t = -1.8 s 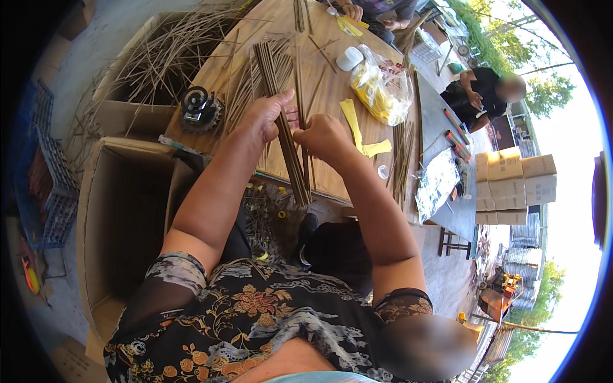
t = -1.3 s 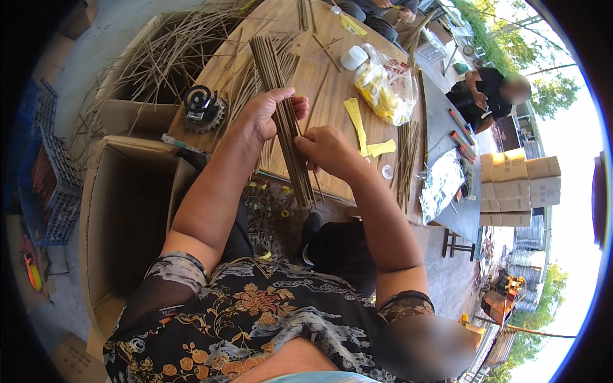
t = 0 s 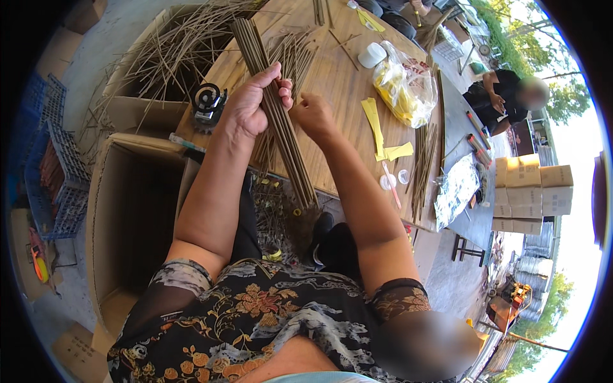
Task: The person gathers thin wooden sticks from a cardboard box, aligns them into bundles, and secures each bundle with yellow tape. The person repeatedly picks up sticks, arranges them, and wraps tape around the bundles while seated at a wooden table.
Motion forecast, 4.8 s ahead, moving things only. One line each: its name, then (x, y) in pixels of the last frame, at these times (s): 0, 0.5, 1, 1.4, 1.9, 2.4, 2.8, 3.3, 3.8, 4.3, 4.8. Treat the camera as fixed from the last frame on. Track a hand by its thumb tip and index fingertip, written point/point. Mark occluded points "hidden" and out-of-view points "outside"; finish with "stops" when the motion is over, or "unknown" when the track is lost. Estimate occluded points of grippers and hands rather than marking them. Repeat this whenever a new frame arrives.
bundle of thin wooden sticks: (277, 115) (381, 92) (371, 94) (366, 115) (380, 197) (396, 233) (395, 228) (384, 204) (381, 118) (385, 112) (368, 129)
left hand: (278, 65)/(279, 76) (408, 123)/(393, 113) (404, 126)/(395, 117) (410, 121)/(400, 116) (418, 173)/(411, 163) (444, 221)/(433, 212) (447, 220)/(437, 211) (433, 210)/(424, 201) (422, 143)/(412, 140) (425, 144)/(415, 141) (417, 103)/(406, 103)
right hand: (295, 104)/(299, 96) (329, 130)/(346, 109) (326, 128)/(338, 111) (324, 168)/(327, 163) (346, 237)/(348, 227) (357, 260)/(357, 247) (356, 248)/(361, 244) (340, 237)/(344, 227) (339, 149)/(348, 132) (343, 144)/(349, 129) (328, 166)/(332, 170)

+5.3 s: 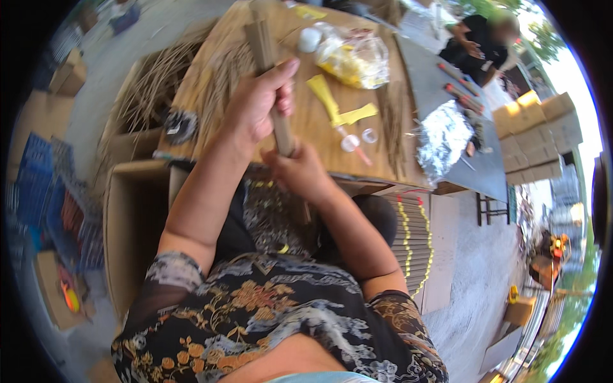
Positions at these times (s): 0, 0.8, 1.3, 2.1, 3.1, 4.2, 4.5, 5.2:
bundle of thin wooden sticks: (277, 110) (280, 154) (268, 139) (286, 72) (260, 124) (272, 77) (274, 78) (263, 138)
left hand: (293, 61)/(284, 78) (282, 87)/(280, 101) (277, 82)/(271, 104) (330, 74)/(308, 89) (260, 56)/(259, 61) (305, 63)/(290, 80) (309, 65)/(292, 82) (272, 84)/(270, 99)
right hand: (265, 153)/(274, 159) (265, 182)/(276, 193) (261, 184)/(272, 191) (268, 125)/(276, 117) (253, 176)/(258, 179) (262, 120)/(263, 115) (259, 135)/(265, 138) (261, 176)/(273, 182)

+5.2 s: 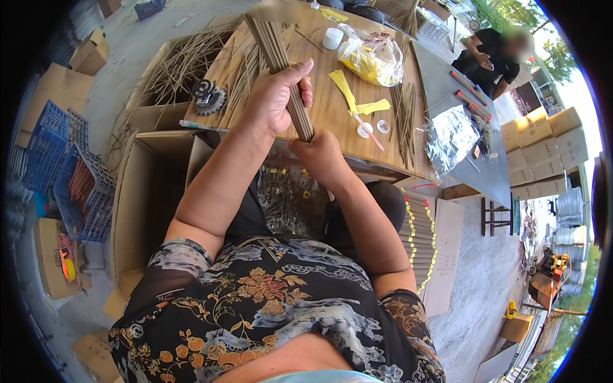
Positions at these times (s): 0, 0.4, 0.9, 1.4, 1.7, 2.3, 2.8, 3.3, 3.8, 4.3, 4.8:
bundle of thin wooden sticks: (295, 105) (287, 105) (279, 104) (281, 110) (280, 115) (282, 110) (272, 101) (286, 111) (278, 111) (269, 106) (273, 104)
left hand: (309, 61)/(305, 73) (285, 56)/(283, 69) (280, 60)/(277, 75) (282, 61)/(277, 78) (272, 54)/(267, 74) (288, 73)/(285, 94) (274, 64)/(272, 84) (284, 73)/(282, 88) (277, 73)/(274, 88) (252, 62)/(258, 74) (274, 77)/(273, 94)
right hand: (288, 140)/(297, 148) (300, 141)/(312, 145) (291, 140)/(305, 143) (286, 150)/(298, 147) (283, 160)/(297, 159) (283, 149)/(294, 146) (286, 138)/(301, 140) (291, 140)/(299, 138) (284, 142)/(290, 137) (283, 144)/(296, 145) (272, 143)/(283, 152)

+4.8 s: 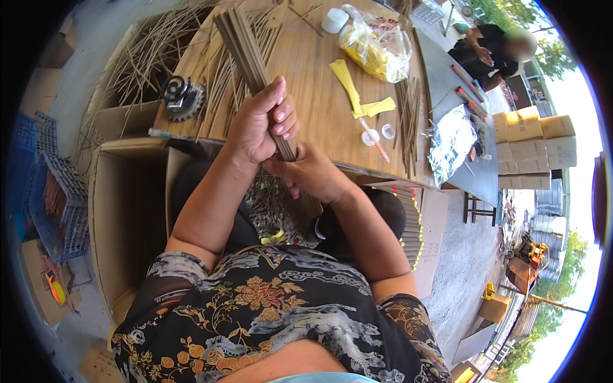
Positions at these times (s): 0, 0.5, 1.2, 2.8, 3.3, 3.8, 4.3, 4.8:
bundle of thin wooden sticks: (273, 115) (259, 122) (275, 124) (264, 120) (263, 113) (249, 113) (252, 108) (255, 107)
left hand: (276, 79)/(275, 104) (238, 55)/(239, 74) (278, 77)/(276, 95) (259, 70)/(258, 94) (268, 81)/(270, 97) (249, 74)/(255, 92) (255, 71)/(260, 96) (256, 73)/(262, 90)
right hand: (271, 164)/(283, 174) (272, 174)/(284, 174) (277, 171)/(287, 177) (271, 167)/(283, 168) (281, 155)/(297, 147) (274, 155)/(291, 135) (290, 146)/(295, 138) (295, 139)/(301, 139)

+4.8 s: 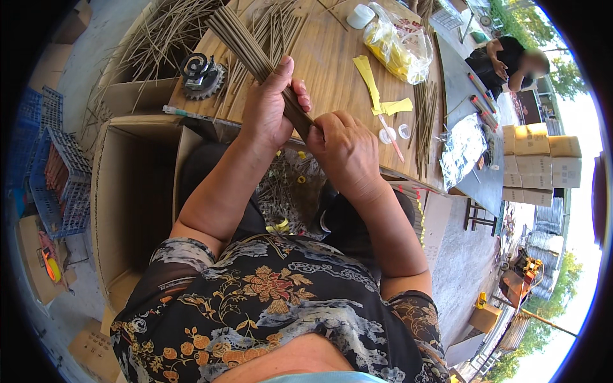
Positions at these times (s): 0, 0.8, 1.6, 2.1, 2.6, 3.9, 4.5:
bundle of thin wooden sticks: (281, 93) (269, 92) (257, 92) (243, 89) (235, 87) (262, 95) (284, 96)
pair of thin wooden sticks: hidden hidden (325, 125) (343, 82) (311, 71) stops
single thin wooden stick: hidden hidden hidden (321, 152) (324, 148) (306, 87) (306, 87)
left hand: (286, 59)/(290, 77) (252, 47)/(262, 69) (227, 46)/(231, 63) (214, 37)/(213, 60) (207, 38)/(209, 58) (247, 37)/(248, 57) (288, 54)/(288, 75)
right hand: (318, 129)/(324, 130) (340, 145)/(344, 145) (385, 178)/(390, 175) (350, 100)/(349, 105) (362, 159)/(351, 165) (287, 145)/(305, 147) (287, 146)/(296, 145)

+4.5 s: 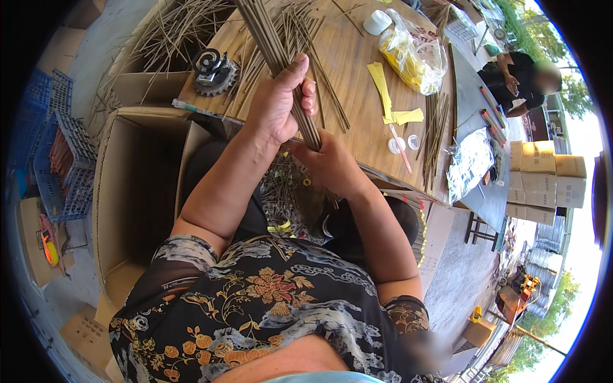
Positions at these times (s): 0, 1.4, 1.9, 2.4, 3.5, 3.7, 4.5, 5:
bundle of thin wooden sticks: (295, 101) (258, 88) (269, 93) (300, 116) (315, 178) (315, 176) (317, 157) (382, 85)
left hand: (301, 58)/(301, 79) (244, 34)/(244, 59) (265, 39)/(264, 63) (290, 36)/(290, 63) (326, 107)/(320, 143) (326, 103)/(318, 138) (320, 86)/(313, 121) (413, 66)/(395, 76)
right hand: (294, 151)/(303, 150) (354, 107)/(359, 112) (306, 103)/(310, 99) (317, 169)/(335, 171) (354, 225)/(354, 212) (357, 223)/(358, 213) (404, 190)/(365, 177) (401, 175)/(386, 172)

